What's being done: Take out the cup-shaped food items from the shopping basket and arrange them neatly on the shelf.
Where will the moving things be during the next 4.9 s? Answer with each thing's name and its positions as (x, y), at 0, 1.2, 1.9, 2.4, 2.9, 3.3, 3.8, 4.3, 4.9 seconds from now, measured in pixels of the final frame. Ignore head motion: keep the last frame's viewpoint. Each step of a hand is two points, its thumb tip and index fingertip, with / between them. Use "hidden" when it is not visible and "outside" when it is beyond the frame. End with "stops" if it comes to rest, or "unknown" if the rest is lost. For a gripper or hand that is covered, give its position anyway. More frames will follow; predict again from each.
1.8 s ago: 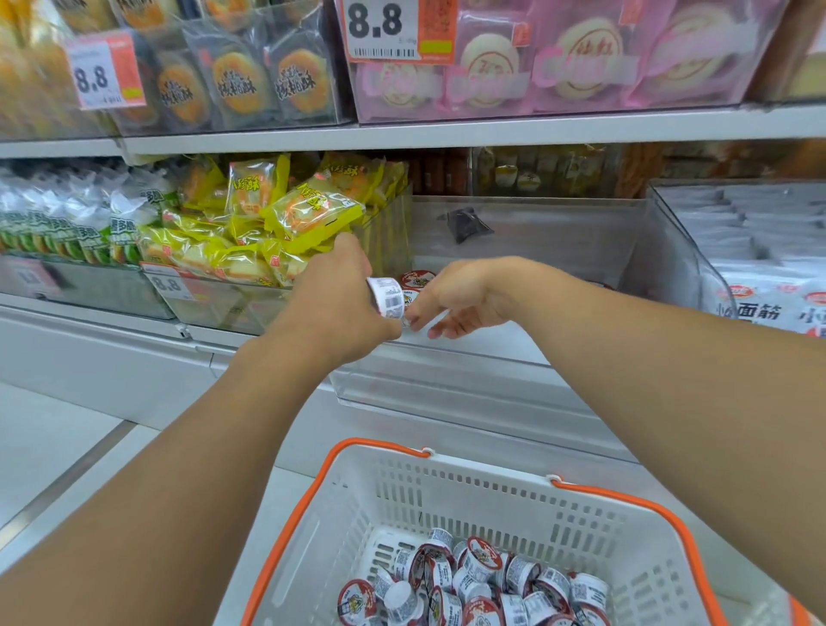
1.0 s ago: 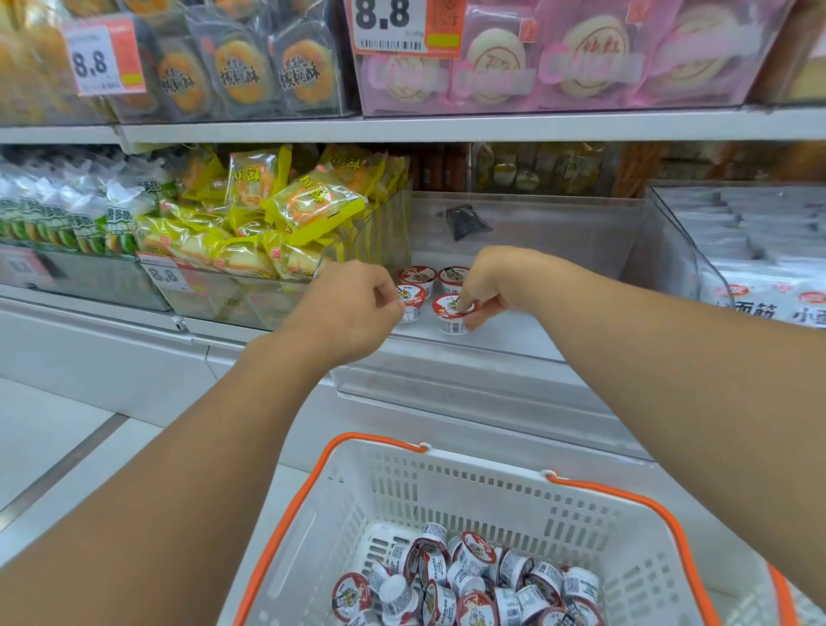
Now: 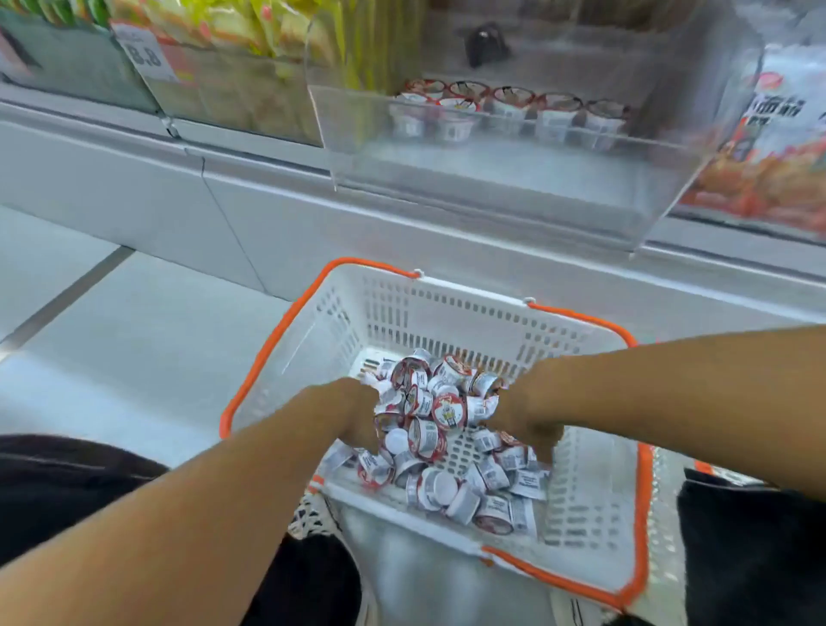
small white cup with red lid: hidden (449, 375) (548, 60) (502, 130) (496, 121) stops
small white cup with red lid: hidden (484, 393) (586, 87) (540, 151) (547, 145) (568, 130) (601, 162) (544, 142) (543, 135)
small white cup with red lid: hidden (410, 376) (413, 41) (428, 87) (428, 87) (434, 87) (442, 80) (441, 81) (471, 72)
left hand: (383, 447)/(369, 401) (403, 415)/(420, 366) (451, 59)/outside (454, 88)/(436, 60) (460, 88)/(434, 64) (473, 75)/(436, 55) (476, 69)/(443, 31) (470, 85)/(442, 17) (496, 90)/(475, 7)
right hand: (492, 468)/(494, 422) (444, 365)/(444, 389) (523, 20)/(533, 42) (508, 141)/(507, 126) (510, 135)/(522, 130) (556, 123)/(554, 115) (573, 172)/(587, 148) (545, 127)/(555, 132) (561, 114)/(562, 114)

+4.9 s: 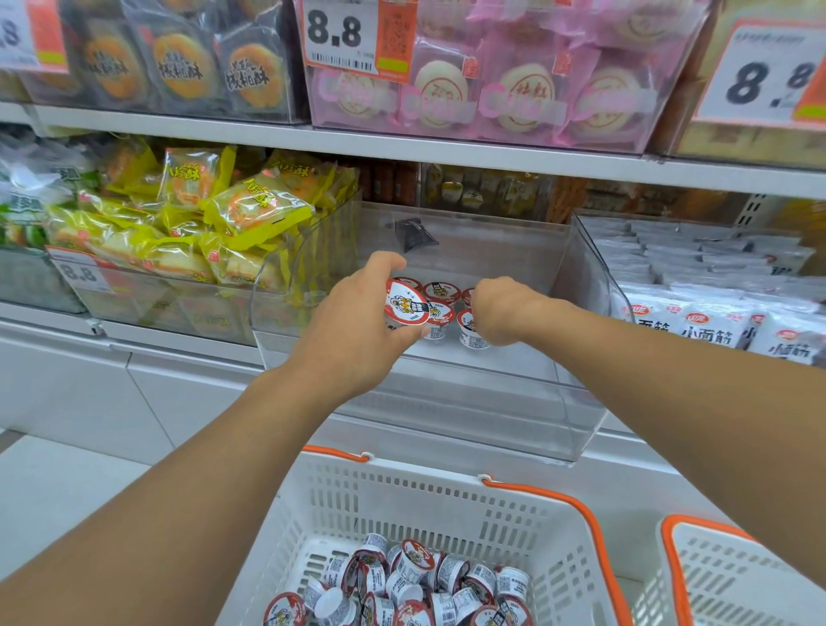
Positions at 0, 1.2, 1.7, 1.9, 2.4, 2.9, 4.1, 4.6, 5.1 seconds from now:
small white cup with red lid: (405, 303) (528, 332) stops
small white cup with red lid: hidden hidden hidden hidden hidden hidden (439, 212) (350, 329) (342, 318)
small white cup with red lid: hidden hidden hidden hidden hidden hidden (382, 286) (298, 255) (308, 259)
small white cup with red lid: hidden hidden hidden hidden hidden hidden (310, 364) (268, 292) (277, 291)
left hand: (430, 327)/(405, 264) (440, 307)/(424, 320) (436, 313)/(430, 320) (444, 341)/(429, 338) outside/(311, 610) outside/(297, 603) (368, 304)/(371, 316) (293, 237)/(281, 250) (302, 238)/(283, 241)
right hand: (486, 320)/(486, 319) (517, 347)/(520, 318) (506, 329)/(516, 303) (485, 321)/(502, 318) outside/(432, 619) outside/(389, 625) (402, 212)/(421, 195) (357, 360)/(334, 324) (358, 343)/(363, 340)

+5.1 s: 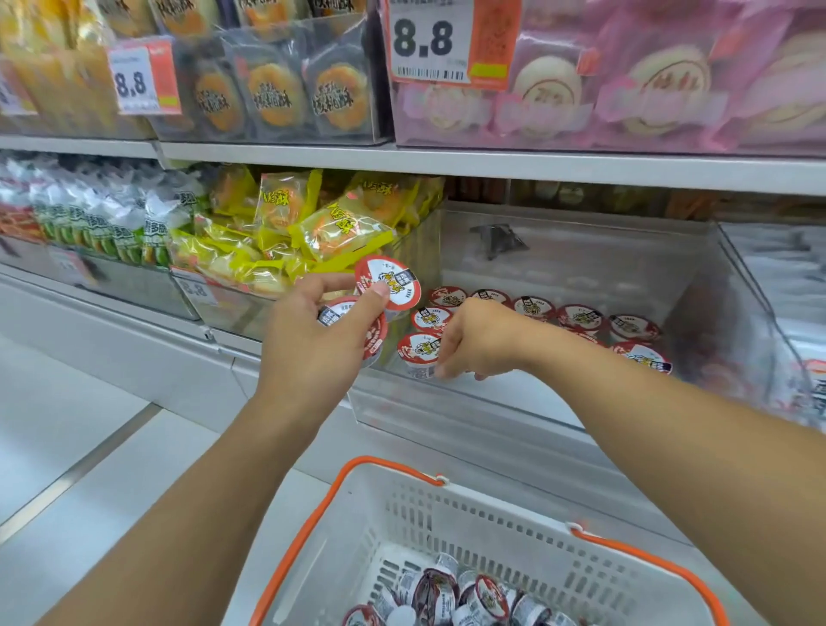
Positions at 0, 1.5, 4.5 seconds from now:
small white cup with red lid: (388, 284) (466, 359) (466, 359)
small white cup with red lid: (355, 328) (416, 298) hidden
left hand: (381, 274)/(363, 273) (459, 333)/(397, 266) outside
right hand: (437, 374)/(442, 370) (496, 349)/(496, 342) outside

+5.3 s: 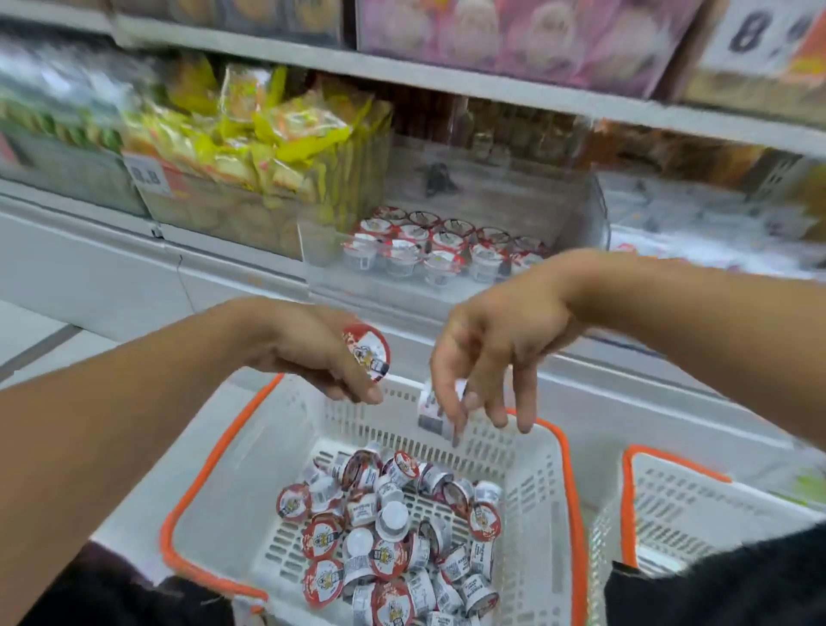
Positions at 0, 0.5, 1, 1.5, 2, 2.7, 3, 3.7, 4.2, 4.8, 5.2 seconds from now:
small white cup with red lid: (441, 408) (494, 284) (498, 275) (484, 272) stops
small white cup with red lid: (365, 351) (417, 208) (420, 208) (437, 221) (491, 224) hidden hidden (527, 285) stops
left hand: (376, 400)/(387, 373) (442, 243)/(419, 196) (449, 240)/(430, 198) (464, 247)/(445, 200) (494, 245)/(484, 199) (477, 262)/(468, 268) (468, 243)/(472, 256) (329, 504)/(309, 455) (346, 532)/(306, 495) (353, 501)/(335, 520) (365, 498)/(347, 516)
right hand: (477, 406)/(463, 410) (507, 276)/(475, 278) (525, 258)/(520, 276) (507, 266)/(513, 263) (465, 230)/(469, 230) (530, 305)/(525, 299) (524, 278)/(493, 284) (418, 562)/(417, 497) (389, 552)/(421, 499) (416, 544)/(429, 532) (393, 552)/(414, 545)

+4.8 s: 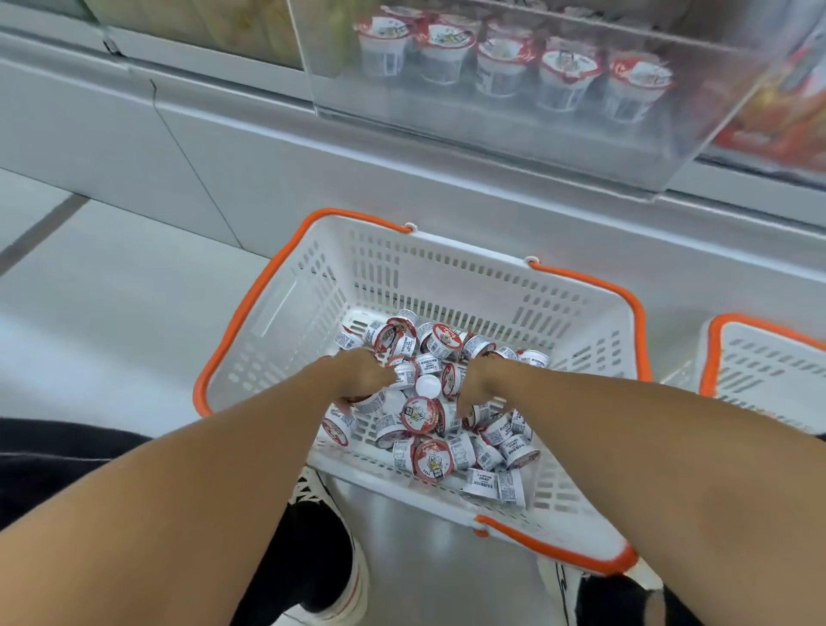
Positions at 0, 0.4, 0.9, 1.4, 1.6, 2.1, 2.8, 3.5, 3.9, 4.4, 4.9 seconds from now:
small white cup with red lid: hidden (446, 418) outside (385, 21) (371, 56) (362, 62) stops
small white cup with red lid: hidden (380, 393) outside outside outside outside (445, 67) (425, 73) stops
small white cup with red lid: hidden hidden outside outside outside outside outside outside (502, 87) (490, 90) (490, 90)
left hand: (390, 371)/(372, 388) (403, 369)/(384, 386) outside outside outside outside outside outside outside/(393, 35) outside/(426, 20) (424, 203)/(405, 208)
right hand: (457, 412)/(470, 401) (434, 419)/(454, 413) outside (400, 7)/(417, 13) (387, 23)/(411, 22) outside (460, 49)/(469, 58) outside (535, 58)/(535, 72) (536, 34)/(544, 46) (515, 42)/outside

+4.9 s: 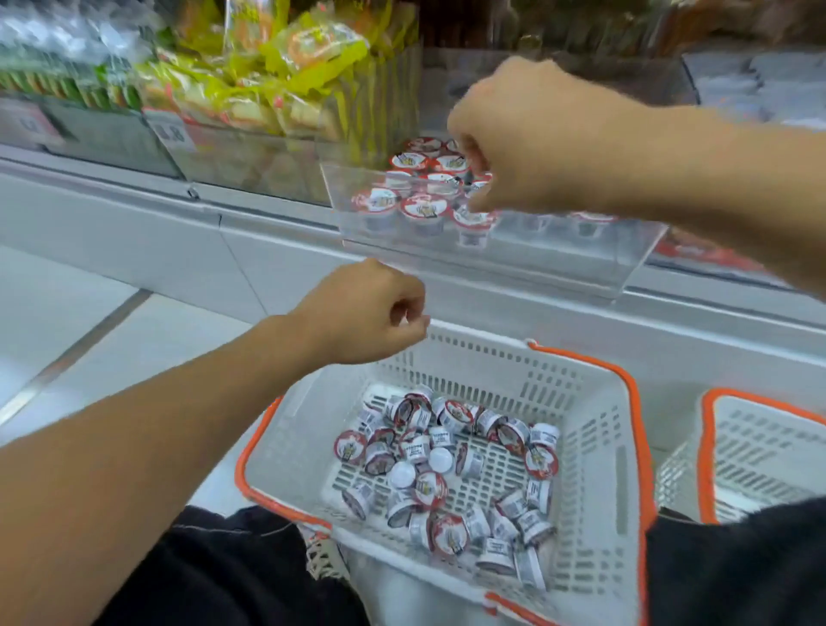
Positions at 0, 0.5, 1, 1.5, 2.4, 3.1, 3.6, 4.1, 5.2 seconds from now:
small white cup with red lid: hidden hidden hidden (451, 466) (448, 320) (529, 74) (533, 203) (559, 237) (530, 230)
bunch of small white cups with red lids: hidden hidden hidden hidden (390, 330) (454, 118) (448, 118) (455, 129) (463, 130)
left hand: (423, 316)/(409, 320) (398, 481)/(386, 417) (421, 479)/(400, 439) (397, 478)/(398, 455) (453, 330)/(437, 321) (488, 138)/(469, 128) (487, 145)/(457, 117) (491, 152)/(457, 123) (495, 158)/(471, 121)
right hand: (479, 214)/(495, 184) (452, 485)/(421, 400) (426, 484)/(426, 433) (450, 480)/(452, 457) (456, 344)/(435, 312) (526, 99)/(542, 23) (528, 194)/(528, 188) (539, 248)/(551, 219) (534, 170)/(533, 181)

